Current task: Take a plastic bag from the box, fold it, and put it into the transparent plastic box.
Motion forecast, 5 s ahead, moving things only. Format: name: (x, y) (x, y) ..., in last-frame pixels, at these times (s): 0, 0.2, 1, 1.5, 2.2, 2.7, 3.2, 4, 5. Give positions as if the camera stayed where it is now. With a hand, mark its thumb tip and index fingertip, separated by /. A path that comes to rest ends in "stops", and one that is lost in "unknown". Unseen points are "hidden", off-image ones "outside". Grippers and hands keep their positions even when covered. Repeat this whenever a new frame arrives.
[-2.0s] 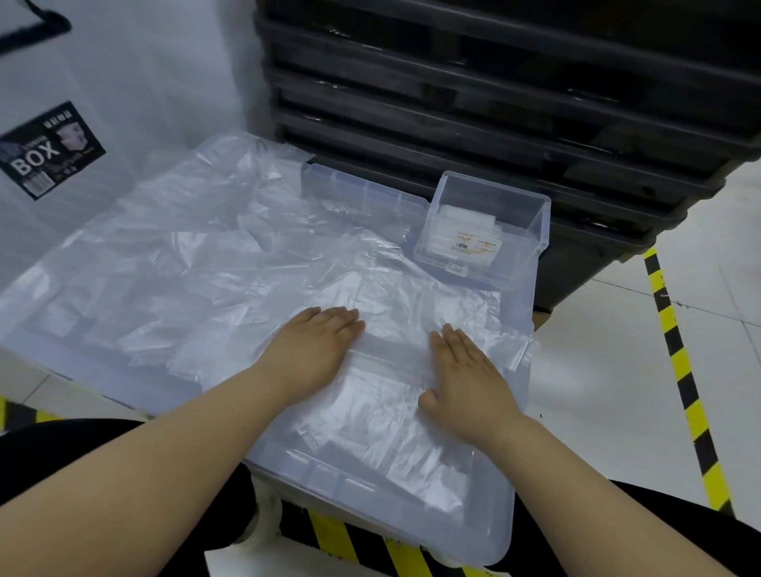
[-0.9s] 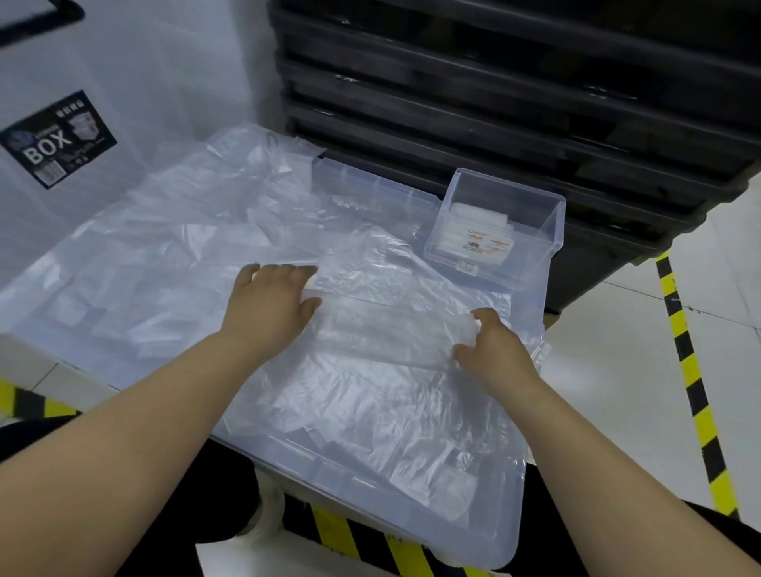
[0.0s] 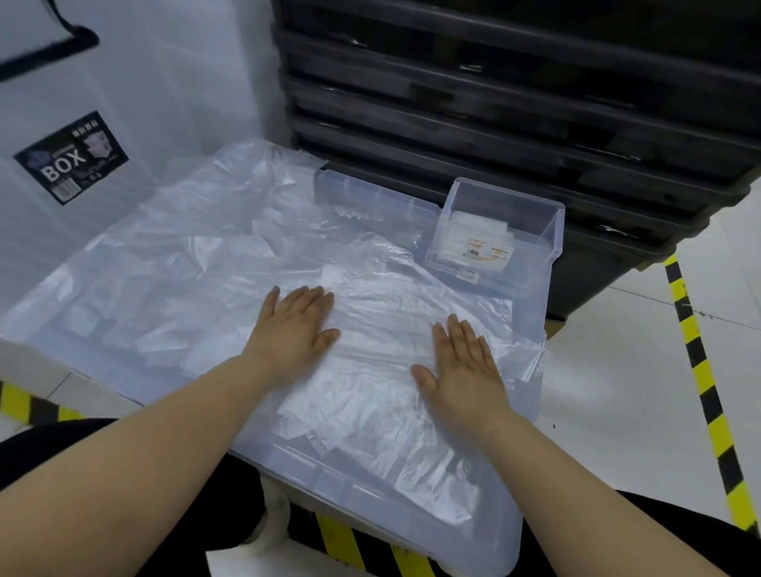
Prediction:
thin translucent plastic bag: (380, 339) (390, 335) (393, 332) (379, 349) (379, 364) (374, 362) (382, 350) (385, 339) (381, 347)
left hand: (336, 322)/(332, 283) (356, 316)/(356, 277) (362, 319)/(345, 320) (365, 353)/(380, 361) (344, 434)/(364, 404) (355, 402)/(357, 421) (363, 358)/(354, 373) (362, 343)/(346, 365) (369, 342)/(344, 364)
right hand: (416, 357)/(437, 313) (417, 355)/(435, 312) (421, 350)/(434, 295) (391, 417)/(373, 358) (389, 405)/(372, 409) (390, 416)/(380, 402) (406, 346)/(400, 364) (391, 319)/(378, 326) (381, 347)/(381, 348)

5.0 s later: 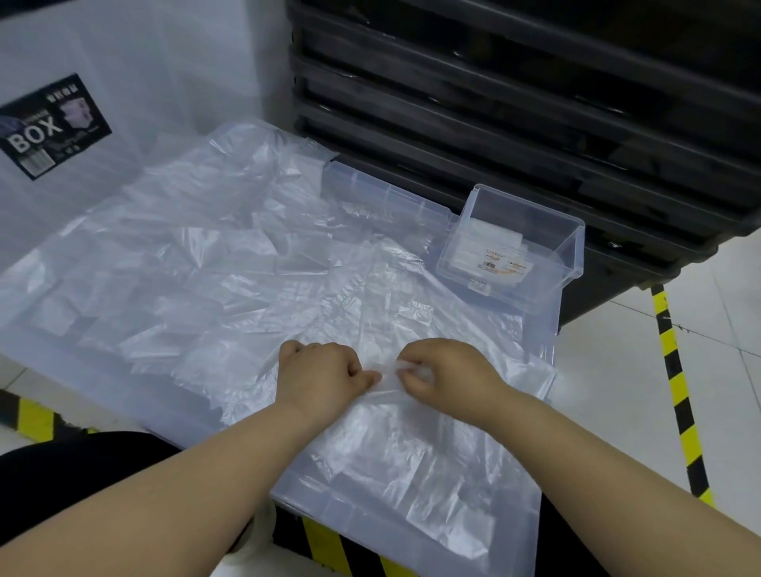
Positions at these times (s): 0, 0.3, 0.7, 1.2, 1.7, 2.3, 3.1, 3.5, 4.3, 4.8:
thin translucent plastic bag: (392, 363) (396, 352) (389, 344) (392, 340) (393, 341) (397, 345) (381, 373) (400, 385) (386, 360) (382, 359)
left hand: (379, 356)/(353, 379) (378, 349)/(355, 369) (401, 418)/(384, 404) (402, 425)/(371, 381) (396, 461)/(372, 344) (392, 464)/(394, 358) (359, 399)/(354, 365) (389, 388)/(383, 371) (367, 353)/(358, 327) unknown
right hand: (393, 364)/(391, 363) (399, 311)/(402, 327) (391, 305)/(407, 320) (421, 366)/(428, 363) (406, 363)/(415, 350) (409, 374)/(408, 356) (401, 390)/(394, 398) (414, 388)/(404, 386) (408, 357)/(410, 368) (389, 362)/(391, 335)

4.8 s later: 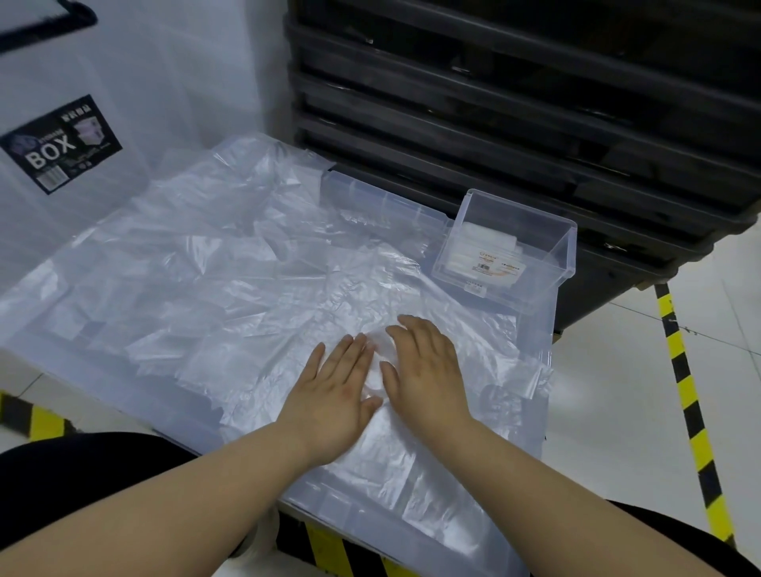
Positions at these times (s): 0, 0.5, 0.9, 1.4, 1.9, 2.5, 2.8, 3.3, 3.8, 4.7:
thin translucent plastic bag: (378, 359) (370, 363) (372, 353) (383, 349) (386, 305) (408, 323) (469, 254) (522, 218) (489, 242) (485, 254)
right hand: (384, 361)/(387, 336) (375, 363)/(376, 314) (389, 363)/(388, 315) (386, 353)/(400, 310) (389, 336)/(393, 340) (415, 320)/(413, 323) (486, 265)/(490, 263) (541, 209)/(533, 205) (490, 230)/(497, 235) (470, 237)/(462, 240)

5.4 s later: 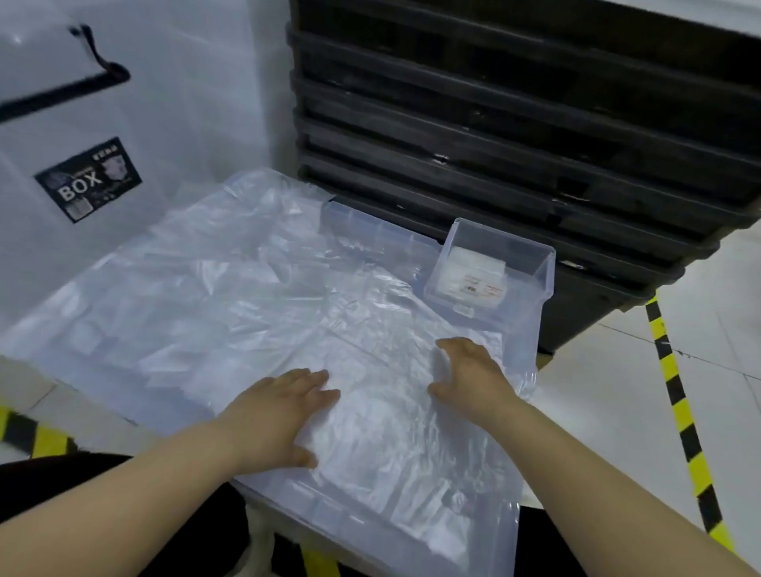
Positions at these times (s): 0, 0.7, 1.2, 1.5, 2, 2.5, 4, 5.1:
thin translucent plastic bag: (386, 416) (349, 418) (364, 424) (364, 419) (372, 403) (387, 400) (382, 387) (379, 370)
left hand: (327, 449)/(350, 373) (330, 392)/(318, 402) (362, 453)/(366, 380) (333, 403)/(349, 389) (316, 375)/(308, 387) (367, 410)/(370, 350) (376, 413)/(356, 358) (322, 337)/(321, 312)
right hand: (424, 375)/(431, 334) (340, 474)/(353, 449) (382, 426)/(381, 439) (389, 410)/(385, 422) (444, 392)/(433, 398) (430, 385)/(425, 395) (411, 406)/(399, 404) (436, 357)/(429, 348)

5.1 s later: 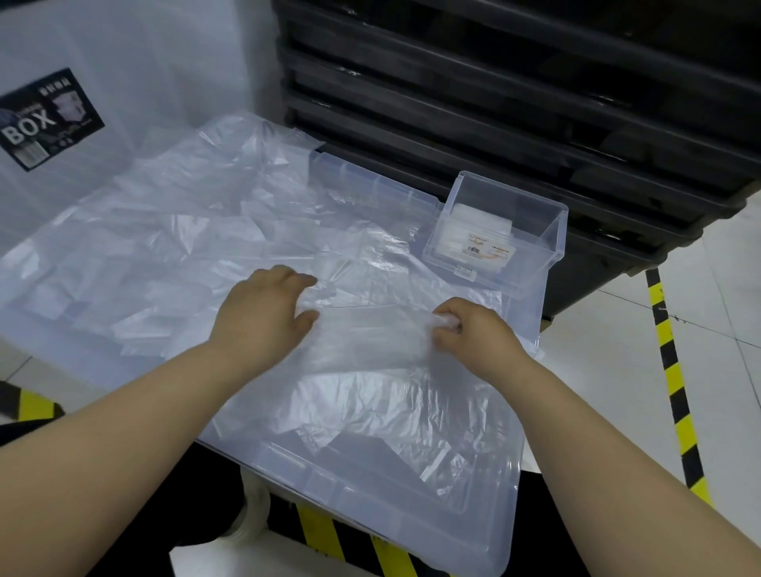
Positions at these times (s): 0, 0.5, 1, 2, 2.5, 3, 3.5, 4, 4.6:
thin translucent plastic bag: (375, 337) (393, 336) (364, 340) (358, 338) (357, 309) (400, 336) (382, 336) (376, 356) (373, 360)
left hand: (313, 301)/(312, 274) (358, 366)/(368, 302) (357, 371)/(363, 302) (308, 334)/(298, 333) (337, 294)/(342, 265) (389, 326)/(364, 295) (372, 356)/(360, 316) (359, 398)/(347, 359) (369, 379)/(354, 348)
right hand: (436, 323)/(429, 313) (483, 324)/(484, 300) (355, 344)/(366, 302) (403, 318)/(404, 279) (385, 345)/(386, 351) (403, 294)/(398, 294) (409, 330)/(385, 307) (403, 341)/(380, 316) (401, 345)/(379, 318)

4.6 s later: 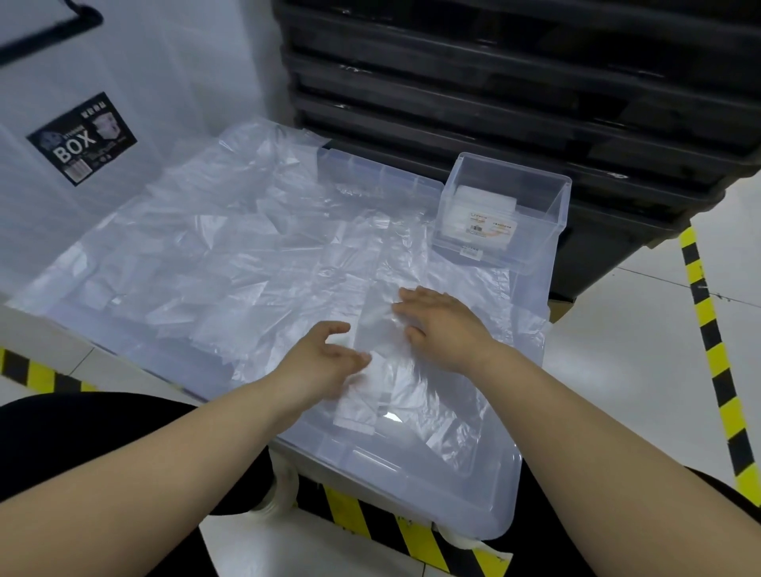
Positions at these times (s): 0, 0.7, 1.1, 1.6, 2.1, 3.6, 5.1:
thin translucent plastic bag: (378, 335) (381, 327) (384, 327) (387, 334) (387, 318) (415, 321) (395, 311)
left hand: (372, 351)/(359, 325) (332, 356)/(361, 314) (354, 336)/(384, 315) (364, 381)/(378, 383) (355, 324)/(372, 332) (388, 332)/(381, 334) (384, 329)/(366, 346)
right hand: (405, 321)/(385, 298) (402, 327)/(386, 294) (402, 326)/(386, 293) (401, 336)/(386, 332) (416, 327)/(392, 325) (417, 368)/(418, 376) (398, 322)/(410, 330)

